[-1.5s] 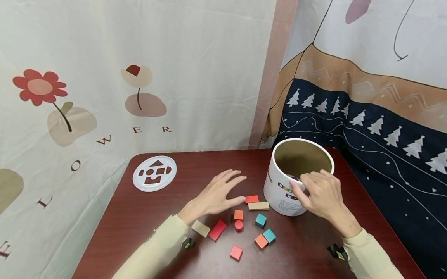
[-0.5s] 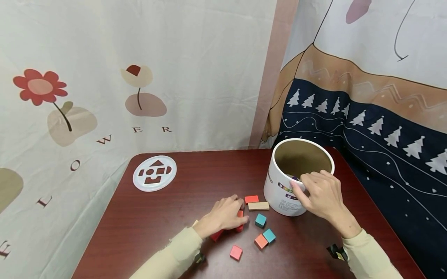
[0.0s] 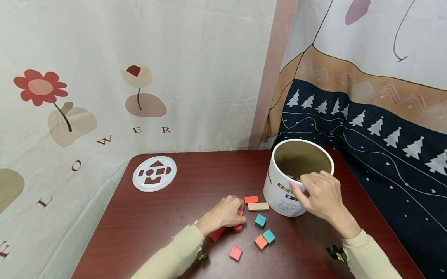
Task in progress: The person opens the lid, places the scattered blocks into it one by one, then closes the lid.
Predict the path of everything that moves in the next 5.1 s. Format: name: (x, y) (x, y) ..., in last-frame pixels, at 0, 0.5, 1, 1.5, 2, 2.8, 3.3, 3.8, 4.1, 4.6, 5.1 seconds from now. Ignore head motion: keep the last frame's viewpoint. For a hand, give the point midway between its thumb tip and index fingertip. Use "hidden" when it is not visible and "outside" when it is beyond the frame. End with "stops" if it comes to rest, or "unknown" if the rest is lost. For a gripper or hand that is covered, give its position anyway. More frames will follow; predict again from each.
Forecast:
orange cube block: (240, 213) (238, 209) (235, 192) (236, 169) (249, 151) (288, 145) (300, 147) hidden hidden hidden hidden
left hand: (236, 218) (233, 214) (233, 195) (236, 170) (249, 152) (288, 146) (301, 148) (306, 146) (304, 147) (284, 148) (252, 169)

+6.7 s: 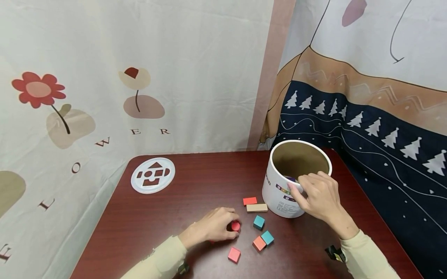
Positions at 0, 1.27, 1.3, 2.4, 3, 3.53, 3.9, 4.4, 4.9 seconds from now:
red cylinder block: (235, 226) (240, 191) (241, 188) (280, 148) (297, 153) (292, 178) hidden hidden hidden
left hand: (232, 230) (238, 193) (238, 191) (279, 150) (296, 155) (301, 153) (304, 154) (301, 154) (268, 155)

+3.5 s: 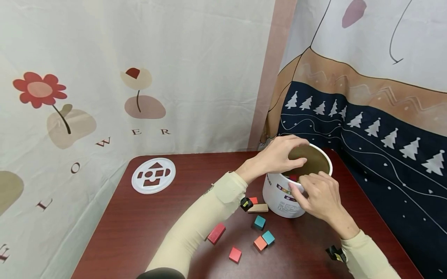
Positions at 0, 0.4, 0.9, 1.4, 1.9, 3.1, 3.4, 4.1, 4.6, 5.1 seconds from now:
plain wooden rectangular block: (204, 233) (204, 233) (204, 233) (204, 233) (204, 233) (204, 233) (203, 232) (200, 236) (198, 230) (206, 214)
left hand: (302, 153) (305, 154) (302, 154) (269, 155) (234, 169) (200, 231) (198, 236) (195, 240) (191, 233) (199, 217)

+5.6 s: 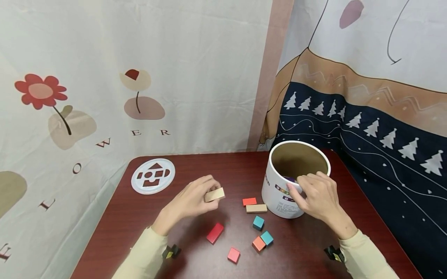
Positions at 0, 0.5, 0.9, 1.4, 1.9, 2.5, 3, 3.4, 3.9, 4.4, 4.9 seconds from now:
plain wooden rectangular block: (214, 195) (236, 175) (258, 161) (284, 153) (297, 156) hidden hidden hidden hidden hidden hidden
left hand: (210, 198) (231, 177) (255, 163) (282, 154) (295, 157) (300, 155) (299, 154) (291, 155) (255, 165) (228, 186) (217, 214)

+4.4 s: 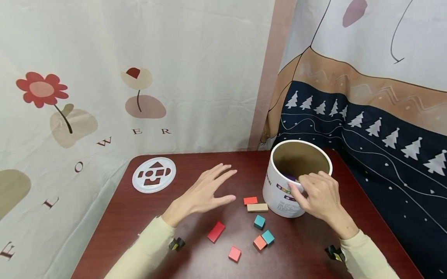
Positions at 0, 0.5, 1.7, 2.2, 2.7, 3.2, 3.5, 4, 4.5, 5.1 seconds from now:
long red rectangular block: (216, 231) (216, 231) (213, 232) (213, 229) (218, 203) (237, 177) (249, 165) (276, 155) (295, 153) hidden
left hand: (229, 185) (218, 213) (211, 233) (211, 230) (219, 203) (237, 176) (250, 165) (278, 155) (296, 154) (304, 151)

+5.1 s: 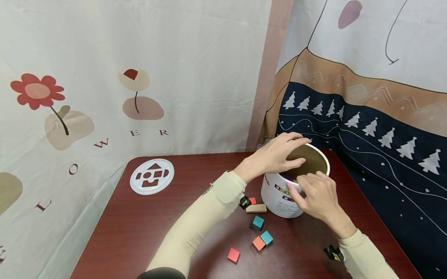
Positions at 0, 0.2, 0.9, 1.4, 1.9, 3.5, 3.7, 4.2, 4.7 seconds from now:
teal cube block: (258, 223) (258, 223) (258, 223) (258, 223) (258, 223) (259, 222) (259, 222) (257, 222) (252, 208)
left hand: (302, 151) (304, 153) (302, 154) (278, 155) (249, 172) (256, 224) (256, 224) (254, 224) (249, 211)

